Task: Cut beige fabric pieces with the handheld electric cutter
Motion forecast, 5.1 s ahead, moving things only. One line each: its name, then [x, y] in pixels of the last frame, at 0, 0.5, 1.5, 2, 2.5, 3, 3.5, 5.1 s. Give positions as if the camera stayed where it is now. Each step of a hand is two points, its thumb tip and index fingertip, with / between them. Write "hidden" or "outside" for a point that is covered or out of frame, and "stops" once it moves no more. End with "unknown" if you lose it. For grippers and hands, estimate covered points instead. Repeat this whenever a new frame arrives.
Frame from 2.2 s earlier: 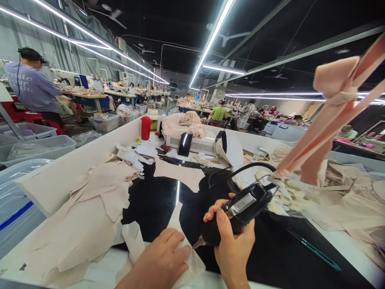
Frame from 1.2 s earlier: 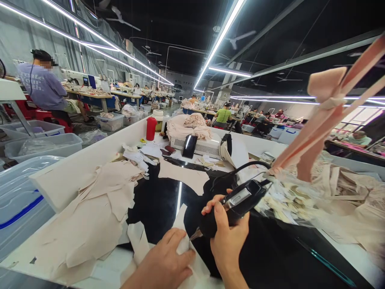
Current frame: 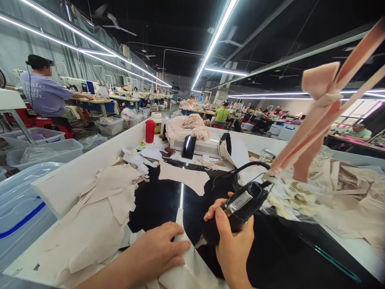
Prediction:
black handheld electric cutter: [238, 210] [234, 205] [224, 194] [228, 198] [227, 201] [224, 198] [222, 193] hidden
beige fabric piece: [183, 271] [188, 269] [183, 249] [182, 246] [181, 243] [182, 259] [183, 259] hidden
left hand: [179, 259]/[187, 250] [182, 267]/[188, 251] [184, 264]/[188, 249] unknown
right hand: [216, 203]/[229, 197] [214, 199]/[226, 194] [204, 191]/[211, 192] [204, 194]/[216, 190] [205, 196]/[219, 193] [205, 192]/[216, 188] [201, 189]/[211, 187] unknown

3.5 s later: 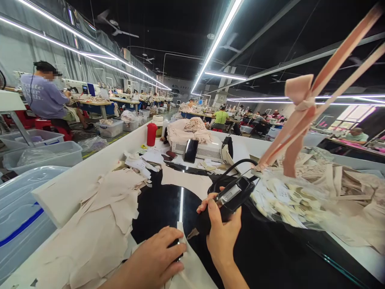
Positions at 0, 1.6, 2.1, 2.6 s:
black handheld electric cutter: [229, 201] hidden hidden [289, 215]
beige fabric piece: [189, 271] hidden hidden [156, 227]

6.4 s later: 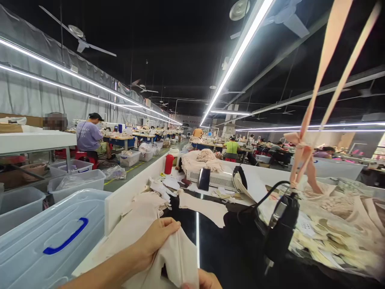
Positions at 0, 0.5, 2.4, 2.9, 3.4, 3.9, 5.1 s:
black handheld electric cutter: [282, 226] [282, 226] [282, 226] [277, 210] [250, 204] [253, 205] [250, 205]
beige fabric piece: [177, 258] [198, 264] [182, 257] [182, 260] [183, 258] stops
left hand: [185, 224]/[174, 234] [213, 237]/[203, 245] outside/[229, 286] [233, 288]/[231, 282] outside/[231, 275] [236, 284]/[231, 274] outside/[231, 270]

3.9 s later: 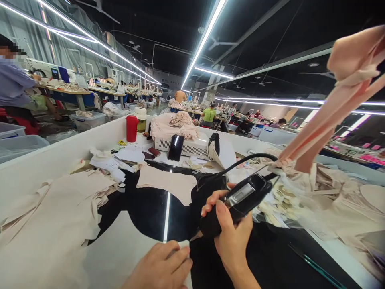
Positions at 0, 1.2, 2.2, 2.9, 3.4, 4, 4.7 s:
black handheld electric cutter: [237, 202] [233, 203] [275, 243] [287, 264] [295, 271] [296, 260] [286, 255]
beige fabric piece: [129, 255] [128, 255] [131, 246] [134, 243] [134, 245] stops
left hand: [192, 277]/[188, 261] [197, 284]/[189, 259] [166, 237]/[173, 228] [185, 267]/[191, 286] [190, 266]/outside [188, 272]/outside [194, 275]/outside
right hand: [216, 197]/[228, 189] [211, 197]/[222, 189] [238, 221]/[251, 209] [236, 235]/[246, 220] [240, 239]/[251, 226] [242, 235]/[250, 224] [234, 229]/[244, 222]

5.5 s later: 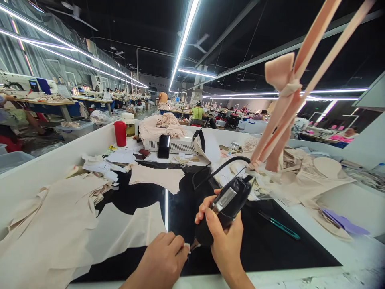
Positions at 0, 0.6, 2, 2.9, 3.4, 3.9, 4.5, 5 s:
black handheld electric cutter: [226, 206] [228, 207] [217, 198] [222, 201] [219, 205] [227, 205] [226, 200] [224, 181]
beige fabric piece: [131, 230] [127, 231] [131, 234] [131, 234] [129, 234] [130, 233] [127, 230] [150, 240]
left hand: [184, 247]/[186, 251] [175, 245]/[176, 250] [179, 262]/[175, 254] [177, 262]/[174, 254] [177, 261]/[177, 254] [178, 260]/[176, 255] [162, 235]/[167, 238] [156, 241]/[155, 255]
right hand: [205, 203]/[215, 195] [209, 204]/[219, 197] [199, 194]/[210, 189] [202, 197]/[214, 191] [201, 203]/[210, 195] [207, 203]/[217, 196] [207, 197]/[219, 191] [206, 181]/[214, 179]

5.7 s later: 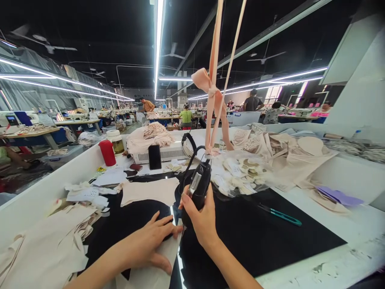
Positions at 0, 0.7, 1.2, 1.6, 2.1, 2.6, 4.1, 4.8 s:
black handheld electric cutter: [198, 186] [191, 188] [190, 192] [188, 199] [187, 207] [185, 209] [202, 189] [202, 189]
beige fabric piece: [153, 269] [153, 271] [149, 275] [148, 280] [146, 284] [143, 286] [152, 287] [153, 286]
left hand: [175, 272]/[183, 236] [174, 275]/[174, 250] [173, 278]/[174, 249] [171, 280]/[177, 247] [167, 279]/[188, 230] [171, 286]/[186, 234] [152, 277]/[157, 272] [152, 279]/[159, 270]
right hand: [182, 193]/[191, 187] [179, 194]/[186, 186] [178, 199]/[186, 190] [175, 206]/[182, 197] [171, 216]/[179, 207] [172, 216]/[179, 207] [196, 244]/[194, 244] [169, 266]/[168, 273]

